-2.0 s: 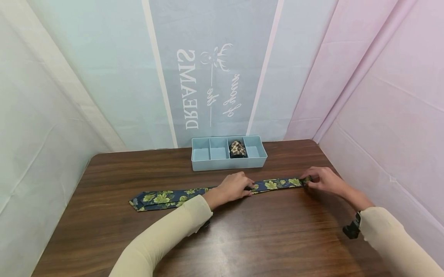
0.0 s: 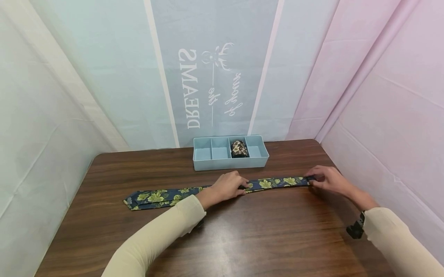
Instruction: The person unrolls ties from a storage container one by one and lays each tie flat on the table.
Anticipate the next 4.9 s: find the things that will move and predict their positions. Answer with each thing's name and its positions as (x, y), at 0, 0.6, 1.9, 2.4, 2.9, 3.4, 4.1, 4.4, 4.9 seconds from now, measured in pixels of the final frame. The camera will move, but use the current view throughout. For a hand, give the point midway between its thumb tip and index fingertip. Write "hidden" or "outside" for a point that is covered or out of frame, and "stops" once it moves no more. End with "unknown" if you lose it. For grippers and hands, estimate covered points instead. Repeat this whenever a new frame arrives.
left hand: (251, 192) (251, 191) (244, 190) (243, 190) (229, 187) (196, 175) (146, 184) (136, 190) (134, 198)

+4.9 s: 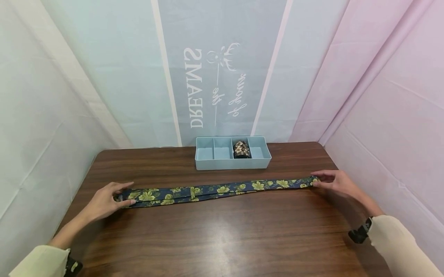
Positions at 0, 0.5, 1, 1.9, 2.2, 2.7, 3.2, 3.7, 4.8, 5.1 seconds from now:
navy tie with green flowers: (223, 191) (223, 190) (223, 191) (223, 189) (223, 184) (224, 179) stops
left hand: (134, 195) (136, 198) (136, 199) (135, 189) (135, 183) (137, 177) (142, 175) (144, 178) (144, 182) (146, 176)
right hand: (318, 181) (318, 181) (317, 180) (321, 174) (323, 170) (321, 166) (318, 168) (316, 170) (312, 171) (313, 165)

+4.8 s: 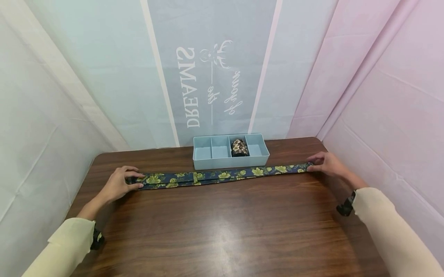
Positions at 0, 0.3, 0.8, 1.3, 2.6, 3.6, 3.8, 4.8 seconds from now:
left hand: (143, 183) (145, 177) (157, 163) (174, 154) (209, 147) (218, 147) (218, 147) unknown
right hand: (312, 165) (313, 159) (304, 149) (290, 145) (259, 140) (243, 145) (241, 146) (238, 148)

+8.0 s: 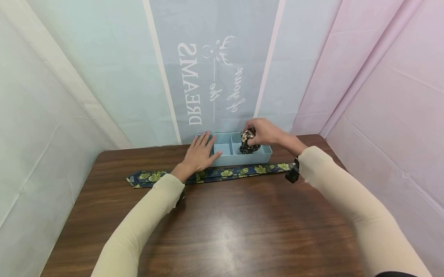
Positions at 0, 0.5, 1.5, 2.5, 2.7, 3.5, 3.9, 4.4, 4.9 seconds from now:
dark brown tie with cream flowers: (248, 142) (243, 143) (236, 180) (232, 190) (232, 191) (235, 191) (236, 192) (238, 193) (241, 192)
left hand: (221, 144) (222, 145) (220, 177) (227, 193) (227, 194) (229, 196) (229, 196) (228, 196) (237, 195)
right hand: (250, 138) (244, 140) (236, 176) (233, 189) (234, 190) (237, 189) (238, 189) (245, 191) (249, 193)

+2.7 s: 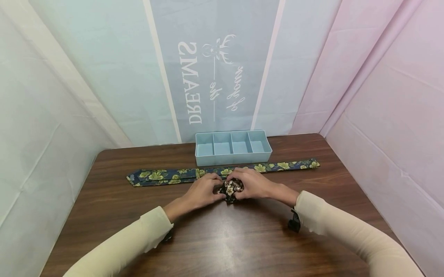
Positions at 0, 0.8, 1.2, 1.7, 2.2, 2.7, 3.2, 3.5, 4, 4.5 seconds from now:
left hand: (227, 193) (229, 195) (228, 195) (228, 195) (237, 194) (237, 196) (233, 197) (227, 197) (218, 199) (214, 199)
right hand: (234, 189) (237, 188) (238, 188) (245, 190) (249, 192) (247, 190) (246, 188) (248, 189) (250, 185) (253, 187)

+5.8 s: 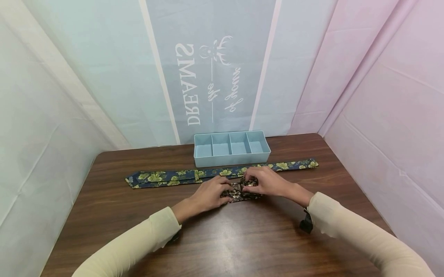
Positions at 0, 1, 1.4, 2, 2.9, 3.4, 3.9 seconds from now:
left hand: (237, 197) (232, 198) (228, 198) (219, 198) (211, 199) (222, 194) (244, 191)
right hand: (248, 188) (252, 189) (253, 184) (259, 184) stops

